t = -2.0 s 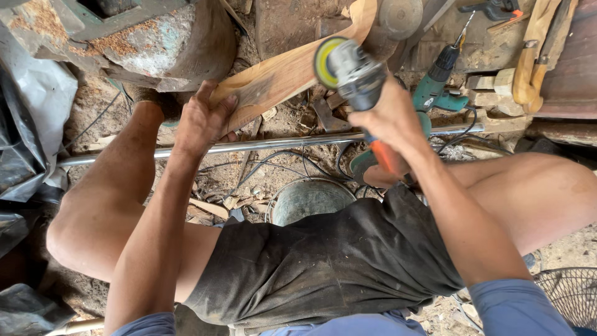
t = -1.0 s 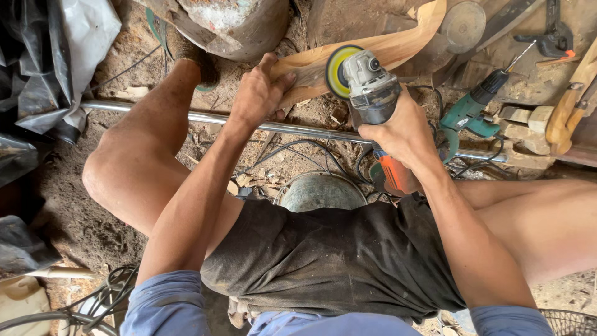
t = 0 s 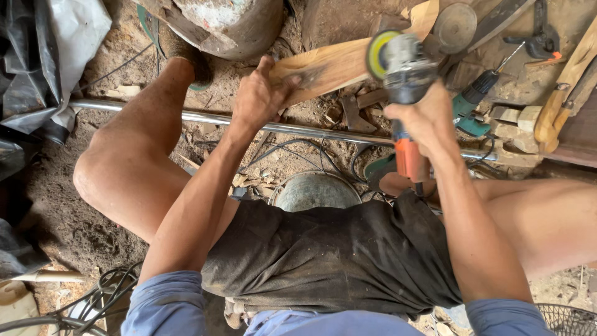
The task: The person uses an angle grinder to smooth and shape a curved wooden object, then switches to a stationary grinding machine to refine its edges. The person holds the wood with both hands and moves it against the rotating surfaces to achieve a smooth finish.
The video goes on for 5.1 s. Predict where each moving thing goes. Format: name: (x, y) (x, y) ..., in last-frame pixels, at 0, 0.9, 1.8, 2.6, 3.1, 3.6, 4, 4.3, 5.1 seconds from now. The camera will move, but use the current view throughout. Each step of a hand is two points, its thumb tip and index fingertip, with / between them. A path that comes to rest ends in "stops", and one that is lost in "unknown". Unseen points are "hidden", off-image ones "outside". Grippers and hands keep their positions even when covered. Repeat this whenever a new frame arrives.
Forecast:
angle grinder with yellow disc: (408, 91) (393, 100) (432, 85) (449, 78) (427, 92) (413, 97) (421, 96) (448, 82) (448, 80)
left hand: (293, 80)/(274, 63) (295, 78)/(272, 58) (297, 81)/(281, 64) (294, 81)/(281, 67) (293, 80)/(286, 68) (292, 77)/(279, 59) (293, 76)/(287, 64) (294, 79)/(284, 65) (294, 79)/(280, 61)
right hand: (386, 116)/(403, 85) (375, 120)/(392, 92) (407, 102)/(420, 79) (424, 92)/(435, 76) (409, 115)/(425, 90) (398, 121)/(413, 95) (401, 119)/(417, 92) (425, 99)/(437, 82) (422, 99)/(435, 79)

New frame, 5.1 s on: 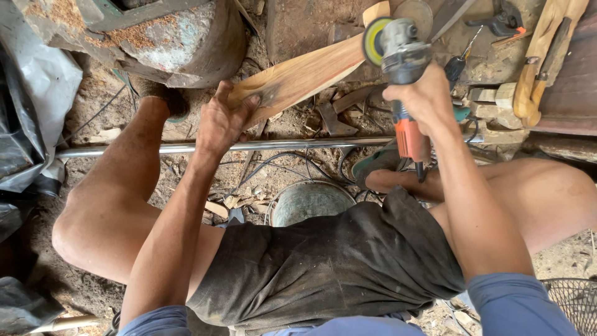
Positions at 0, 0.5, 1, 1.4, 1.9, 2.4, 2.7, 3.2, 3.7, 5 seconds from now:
curved wooden sheath: (307, 75) (285, 77) (283, 79) (281, 78) (281, 79) (284, 79) (283, 78) (284, 77) (284, 76) (289, 77)
angle grinder with yellow disc: (407, 77) (341, 114) (436, 65) (414, 68) (404, 71) (419, 59) (419, 62) (379, 100) (421, 60) (446, 77)
left hand: (256, 100)/(241, 84) (240, 95)/(238, 85) (217, 97)/(214, 87) (216, 97)/(212, 82) (217, 93)/(215, 82) (219, 99)/(215, 85) (219, 100)/(216, 88) (219, 97)/(215, 84) (222, 97)/(223, 91) (234, 108)/(241, 124)
right hand: (385, 99)/(395, 77) (339, 140)/(352, 103) (411, 87)/(418, 64) (400, 92)/(415, 63) (390, 95)/(404, 64) (401, 83)/(410, 57) (400, 83)/(410, 59) (371, 123)/(389, 87) (399, 81)/(406, 57) (417, 86)/(431, 65)

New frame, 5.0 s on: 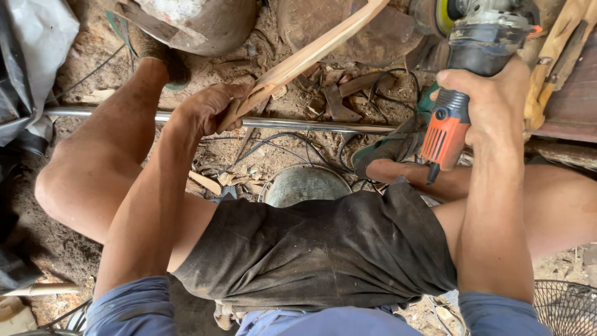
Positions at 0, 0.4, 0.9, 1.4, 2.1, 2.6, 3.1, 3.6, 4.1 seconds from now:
curved wooden sheath: (308, 56) (303, 57) (306, 55) (309, 38) (308, 56) (315, 55) (312, 58) (308, 57) (305, 59)
angle grinder with yellow disc: (476, 67) (428, 76) (380, 89) (348, 104) (368, 92) (343, 104) (408, 72) (381, 92) (446, 58)
left hand: (248, 83)/(253, 101) (250, 75)/(241, 57) (250, 77)/(237, 60) (254, 72)/(234, 55) (256, 80)/(237, 68) (259, 81)/(238, 69) (259, 87)/(240, 74) (246, 78)/(235, 64) (239, 78)/(242, 68)
right hand: (443, 73)/(460, 53) (402, 87)/(413, 70) (362, 111)/(374, 76) (335, 126)/(348, 87) (351, 116)/(365, 85) (332, 125)/(350, 87) (385, 89)/(398, 62) (368, 116)/(384, 80) (422, 74)/(432, 49)

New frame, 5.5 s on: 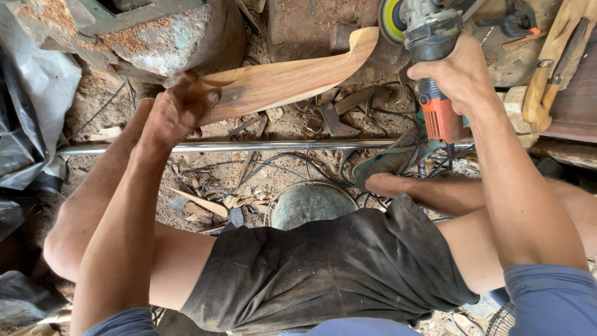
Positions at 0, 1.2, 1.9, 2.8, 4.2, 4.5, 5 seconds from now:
curved wooden sheath: (282, 82) (281, 85) (278, 85) (293, 82) (289, 66) (287, 74) (289, 74)
angle grinder with yellow disc: (433, 54) (421, 58) (379, 101) (417, 85) (329, 133) (350, 125) (348, 124)
left hand: (213, 100)/(210, 84) (216, 103)/(213, 87) (218, 104)/(219, 95) (232, 109)/(234, 112) (244, 103)/(222, 88) (243, 104)/(222, 89) (245, 106)/(224, 94)
right hand: (412, 75)/(420, 54) (403, 81)/(413, 55) (366, 121)/(379, 89) (392, 101)/(404, 78) (318, 155)/(326, 119) (334, 146)/(341, 118) (328, 145)/(337, 111)

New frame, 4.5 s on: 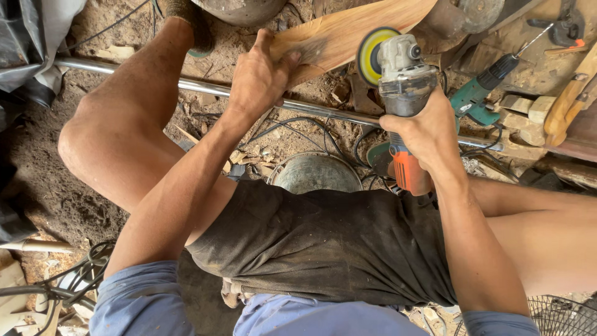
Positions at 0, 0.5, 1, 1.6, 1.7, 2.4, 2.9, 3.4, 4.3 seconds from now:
curved wooden sheath: (349, 33) (351, 33) (356, 25) (351, 41) (353, 41) (370, 28) (360, 24) (359, 27) (374, 31)
angle grinder with yellow disc: (405, 105) (404, 102) (386, 106) (432, 90) (409, 97) (381, 109) (395, 103) (399, 103) (378, 112)
left hand: (294, 56)/(272, 34) (296, 58)/(273, 39) (297, 61)/(278, 44) (284, 58)/(280, 45) (292, 47)/(291, 32) (300, 50)/(295, 34) (298, 53)/(295, 40) (300, 53)/(298, 40) (305, 50)/(302, 38)
right hand: (381, 122)/(395, 95) (378, 120)/(395, 86) (368, 124)/(385, 90) (402, 103)/(416, 78) (389, 114)/(403, 86) (364, 128)/(388, 89) (374, 124)/(394, 90) (376, 122)/(394, 91) (363, 132)/(386, 90)

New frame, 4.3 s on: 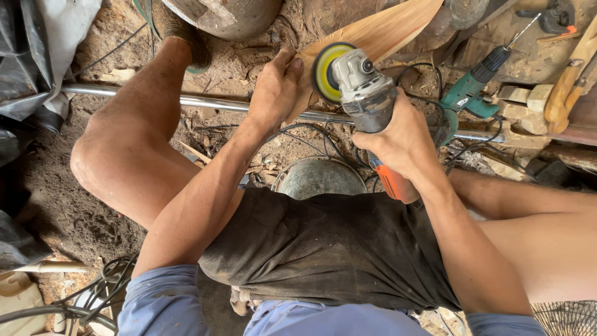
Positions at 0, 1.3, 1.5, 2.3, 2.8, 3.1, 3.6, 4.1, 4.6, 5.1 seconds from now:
curved wooden sheath: (362, 39) (354, 27) (338, 33) (364, 23) (364, 27) (361, 29) (365, 25) (343, 41) (349, 37) (351, 20)
angle grinder with yellow disc: (371, 116) (371, 108) (392, 100) (387, 101) (380, 108) (394, 105) (384, 100) (450, 83) (417, 99) (390, 101)
left hand: (297, 61)/(293, 50) (291, 38)/(305, 38) (292, 39)/(306, 40) (294, 45)/(305, 47) (294, 45)/(306, 46) (299, 45)/(304, 41) (297, 52)/(302, 51) (288, 47)/(308, 52) (293, 36)/(303, 38) (295, 41)/(304, 36)
right hand: (358, 136)/(378, 95) (354, 129)/(367, 91) (366, 119)/(377, 88) (369, 124)/(381, 89) (362, 131)/(377, 95) (373, 125)/(386, 92) (366, 124)/(378, 86) (422, 94)/(438, 73) (393, 112)/(402, 90) (370, 122)/(379, 94)

